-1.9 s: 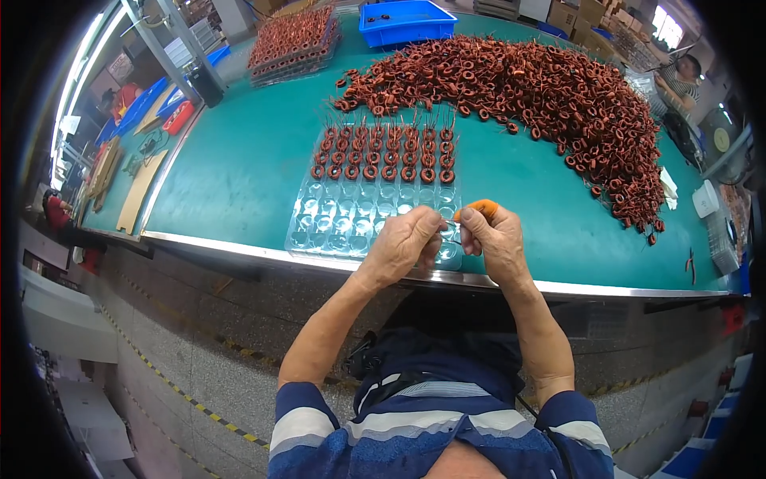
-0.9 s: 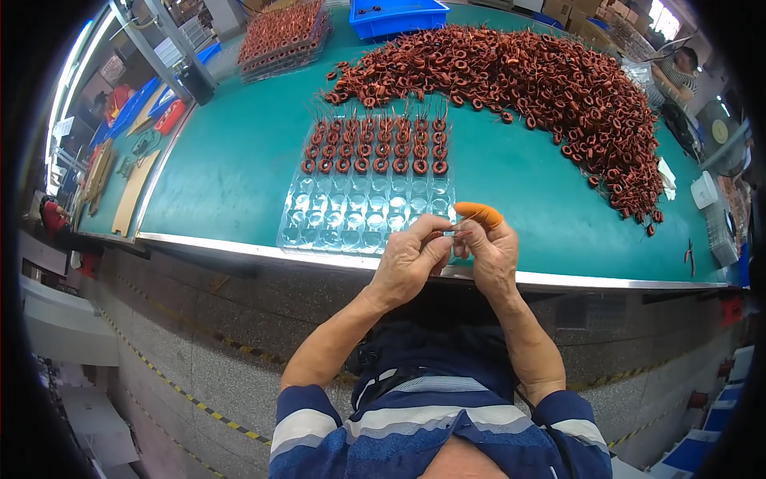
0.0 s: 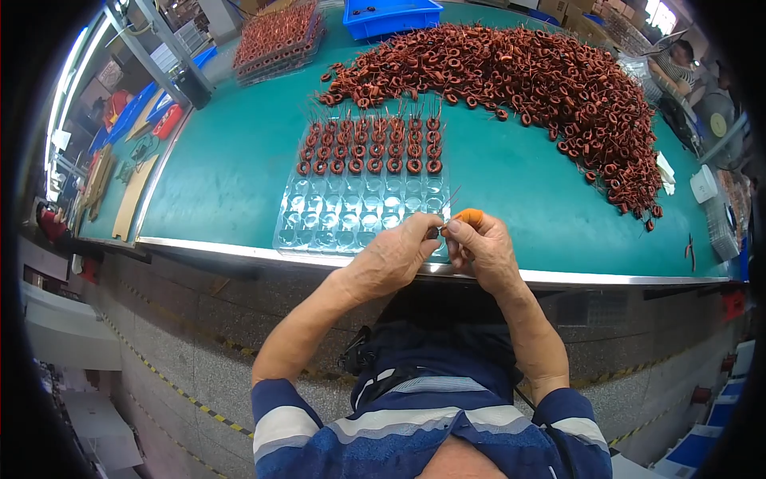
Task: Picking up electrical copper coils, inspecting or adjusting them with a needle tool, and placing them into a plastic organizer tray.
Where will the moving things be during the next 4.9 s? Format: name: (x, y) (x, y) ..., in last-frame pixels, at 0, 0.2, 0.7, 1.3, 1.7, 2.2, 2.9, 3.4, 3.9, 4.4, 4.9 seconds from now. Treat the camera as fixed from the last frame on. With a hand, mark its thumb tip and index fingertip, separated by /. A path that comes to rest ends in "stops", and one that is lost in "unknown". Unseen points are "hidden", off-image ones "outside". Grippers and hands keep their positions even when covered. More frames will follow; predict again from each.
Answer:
copper wire ring coil: (434, 232) (432, 239) (423, 244) (410, 230) (408, 229) (409, 228) (407, 231) (419, 240) (421, 242) (294, 177) (295, 182)
left hand: (434, 247)/(436, 222) (428, 263)/(432, 239) (407, 258)/(412, 246) (415, 236)/(418, 211) (417, 228)/(427, 213) (417, 225)/(425, 220) (414, 229)/(420, 223) (420, 232)/(430, 233) (420, 233)/(433, 234) (297, 174)/(297, 170) (297, 178)/(296, 175)
right hand: (454, 219)/(447, 233) (448, 227)/(444, 240) (431, 239)/(432, 244) (436, 222)/(435, 229) (431, 222)/(429, 208) (440, 214)/(432, 207) (455, 213)/(457, 194) (438, 238)/(454, 210) (439, 240)/(452, 219) (484, 217)/(492, 194) (471, 225)/(475, 206)

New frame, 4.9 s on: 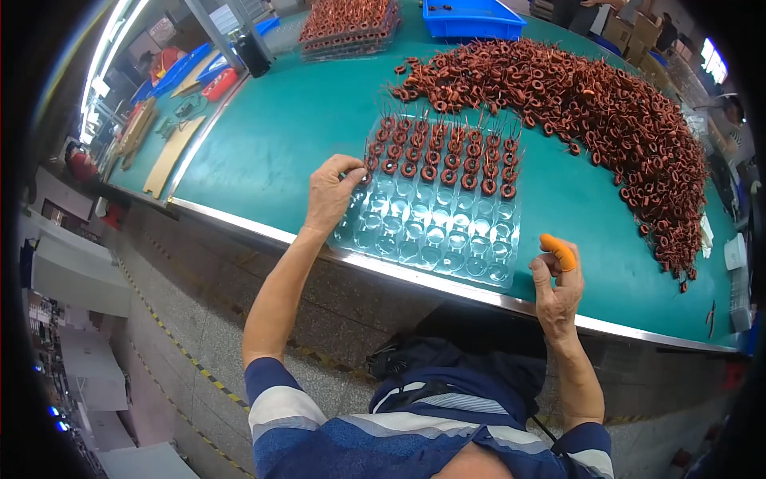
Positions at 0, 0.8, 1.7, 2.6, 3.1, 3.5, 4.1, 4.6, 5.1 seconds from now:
copper wire ring coil: hidden hidden hidden (528, 198) (530, 252) (537, 257) (507, 233) (512, 244) (499, 253)
left hand: (364, 171)/(363, 168) (350, 180)/(350, 177) (364, 179)/(366, 172) (530, 200)/(534, 187) (533, 248)/(532, 248) (534, 253)/(543, 258) (517, 237)/(525, 225) (516, 258)/(521, 237) (507, 258)/(514, 249)
right hand: (537, 260)/(544, 241) (576, 90)/(568, 71) (602, 118)/(596, 126) (551, 209)/(549, 193) (552, 228)/(545, 221) (555, 243)/(555, 234) (557, 236)/(545, 224) (549, 244)/(532, 247) (532, 253)/(542, 231)

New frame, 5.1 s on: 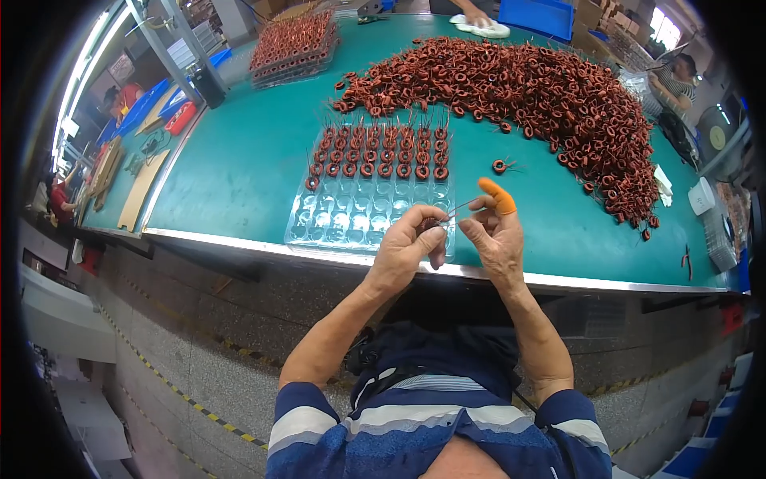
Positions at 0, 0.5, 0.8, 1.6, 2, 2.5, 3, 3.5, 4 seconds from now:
copper wire ring coil: (430, 224) (433, 239) (433, 242) (441, 240) (426, 249) (416, 248) (409, 247) (415, 255) (416, 256)
left hand: (437, 227)/(444, 219) (443, 241)/(450, 233) (442, 246)/(446, 239) (443, 252)/(443, 232) (419, 261)/(427, 250) (428, 265)/(419, 244) (419, 246)/(424, 234) (425, 255)/(423, 249) (428, 259)/(425, 252)
right hand: (461, 218)/(469, 199) (466, 219)/(466, 222) (456, 234)/(459, 226) (455, 227)/(449, 240) (442, 238)/(440, 247) (437, 240)/(442, 242) (430, 238)/(429, 217) (448, 233)/(435, 229) (450, 235)/(438, 230)

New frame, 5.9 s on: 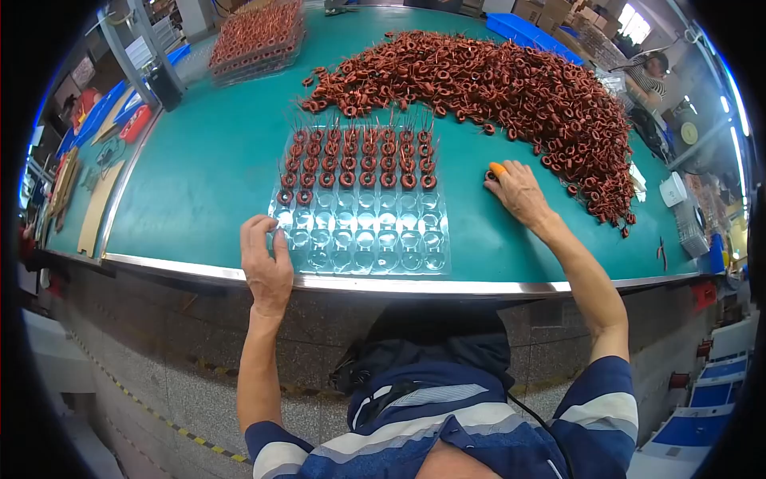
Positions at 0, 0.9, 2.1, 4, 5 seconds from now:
copper wire ring coil: (491, 177) (458, 206) (462, 245) (447, 266) (450, 269)
left hand: (281, 230)/(276, 220) (426, 228)/(423, 213) (465, 251)/(465, 228) (453, 267)/(457, 253) (449, 270)/(444, 252)
right hand: (491, 186)/(496, 171) (469, 204)/(467, 192) (485, 256)/(493, 252) (469, 250)/(461, 249) (470, 260)/(458, 267)

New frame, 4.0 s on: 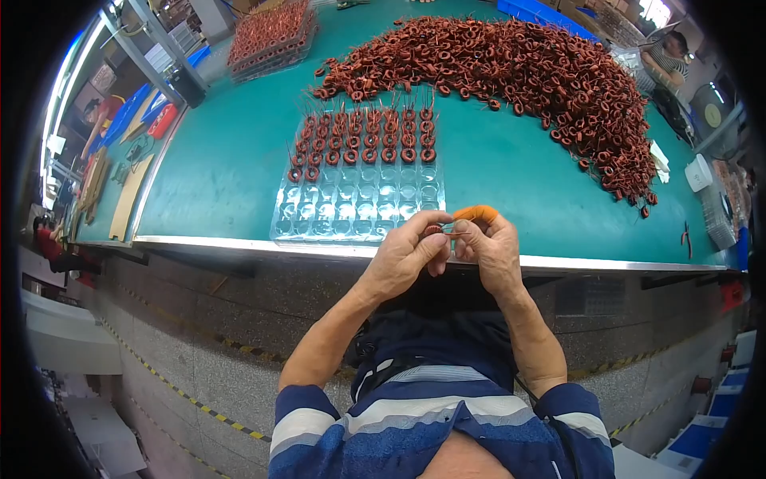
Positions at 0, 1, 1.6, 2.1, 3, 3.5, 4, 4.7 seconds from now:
copper wire ring coil: (433, 232) (438, 236) (434, 248) (429, 241) (425, 242) (315, 176) (326, 171) (328, 173)
left hand: (444, 235)/(451, 223) (442, 239)/(437, 222) (438, 263)/(433, 242) (438, 242)/(442, 220) (427, 244)/(432, 239) (315, 173)/(312, 169) (321, 171)/(319, 164) (329, 199)/(329, 192)
right hand: (461, 218)/(455, 219) (462, 229)/(453, 237) (451, 239)/(452, 246) (454, 234)/(453, 220) (456, 210)/(445, 229) (490, 208)/(478, 211) (482, 188)/(476, 188) (488, 70)/(489, 70)

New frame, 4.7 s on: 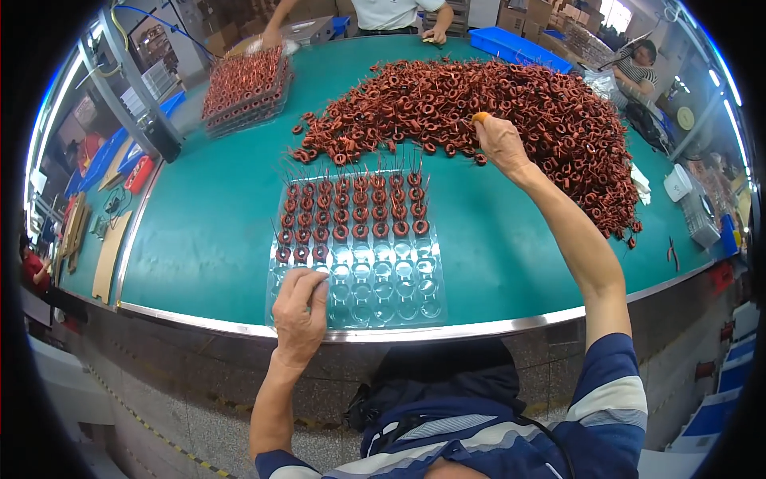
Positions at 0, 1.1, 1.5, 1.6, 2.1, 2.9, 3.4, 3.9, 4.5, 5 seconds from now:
copper wire ring coil: (468, 126) (476, 305) (463, 293) (456, 293) (447, 288) (437, 290) (425, 297) (428, 317) (409, 307) (396, 314)
left hand: (326, 282)/(326, 274) (474, 288)/(486, 292) (476, 298)/(471, 285) (473, 299)/(470, 282) (464, 293)/(461, 272) (451, 300)/(453, 280) (439, 305)/(437, 286) (442, 316)/(445, 304) (408, 306)/(421, 295) (410, 307)/(417, 296)
right hand: (478, 123)/(479, 122) (485, 286)/(484, 262) (484, 273)/(481, 253) (483, 277)/(477, 261) (488, 297)/(496, 290) (474, 287)/(459, 284) (488, 283)/(463, 290) (484, 301)/(475, 295) (515, 362)/(496, 338) (542, 451)/(521, 438)

